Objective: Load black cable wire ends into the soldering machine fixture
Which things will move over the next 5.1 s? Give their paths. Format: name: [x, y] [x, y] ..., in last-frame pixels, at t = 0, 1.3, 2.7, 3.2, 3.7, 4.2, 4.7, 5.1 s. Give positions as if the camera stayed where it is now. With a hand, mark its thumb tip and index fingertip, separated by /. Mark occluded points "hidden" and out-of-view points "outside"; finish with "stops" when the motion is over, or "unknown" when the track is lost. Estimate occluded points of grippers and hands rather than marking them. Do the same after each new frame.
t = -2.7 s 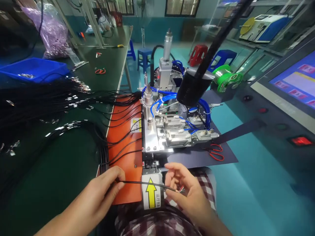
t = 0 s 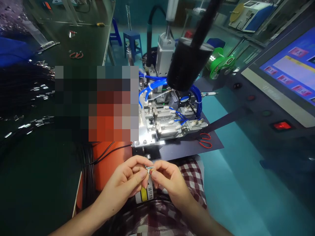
left hand: [149, 170]/[153, 168] [146, 165]/[146, 171] [149, 166]/[149, 170] [151, 168]/[150, 172] [148, 166]/[147, 173] stops

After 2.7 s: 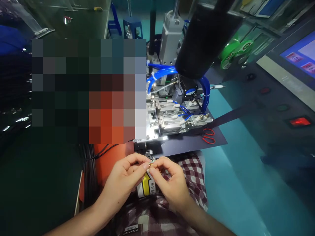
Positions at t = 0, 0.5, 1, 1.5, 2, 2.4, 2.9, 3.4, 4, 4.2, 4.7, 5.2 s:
black cable with colored wire ends: [149, 165] [152, 165] [150, 166] [150, 166] [150, 166] [150, 166] [151, 166] [150, 152] [151, 153] [152, 158] [153, 166] [153, 168]
left hand: [151, 162]/[151, 166] [153, 164]/[152, 169] [151, 162]/[149, 169] [150, 163]/[149, 171] [153, 164]/[149, 171] [152, 163]/[148, 171] [153, 166]/[150, 172] [139, 158]/[147, 153] [138, 159]/[149, 152] [148, 165]/[152, 159] [155, 167]/[153, 172] [154, 167]/[152, 173]
right hand: [152, 167]/[152, 172] [156, 164]/[157, 171] [154, 168]/[153, 168] [153, 167]/[154, 170] [153, 165]/[155, 170] [155, 165]/[153, 167] [154, 165]/[157, 172] [155, 149]/[158, 154] [156, 149]/[158, 155] [157, 156]/[160, 162] [155, 165]/[158, 171] [154, 168]/[156, 170]

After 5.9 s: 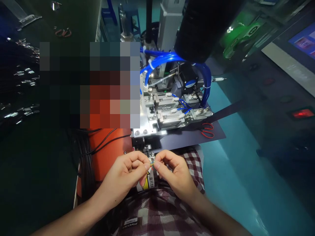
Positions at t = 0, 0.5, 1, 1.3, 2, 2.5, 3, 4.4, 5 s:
black cable with colored wire ends: [151, 165] [151, 165] [151, 164] [150, 164] [151, 161] [151, 165] [149, 153] [149, 147] [150, 147]
left hand: [151, 162]/[150, 170] [152, 161]/[149, 170] [151, 162]/[150, 170] [152, 162]/[150, 170] [151, 164]/[152, 167] [152, 164]/[150, 165] [143, 157]/[144, 157] [140, 153]/[147, 148] [140, 154]/[148, 147]
right hand: [154, 162]/[156, 167] [153, 165]/[154, 165] [153, 164]/[154, 166] [153, 165]/[154, 167] [153, 161]/[155, 168] [154, 162]/[155, 169] [153, 151]/[156, 156] [152, 144]/[154, 148] [153, 145]/[154, 149]

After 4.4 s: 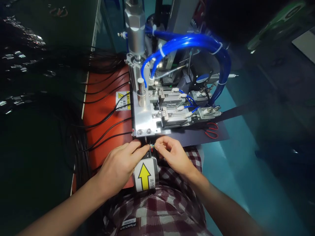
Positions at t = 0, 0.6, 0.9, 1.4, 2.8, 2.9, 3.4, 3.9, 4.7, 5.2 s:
left hand: [141, 154]/[149, 147] [140, 154]/[150, 147] [141, 154]/[150, 148] [141, 153]/[149, 149] [141, 153]/[149, 150] [139, 154]/[149, 150] [138, 154]/[148, 151] [136, 155]/[145, 151] [135, 160]/[144, 153] [137, 158]/[147, 150]

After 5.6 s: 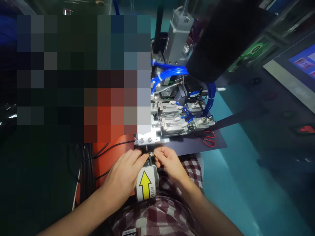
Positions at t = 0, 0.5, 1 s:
black cable with colored wire ends: [151, 155] [151, 155] [130, 160]
left hand: [141, 165]/[148, 157] [141, 165]/[149, 156] [124, 183]/[124, 162]

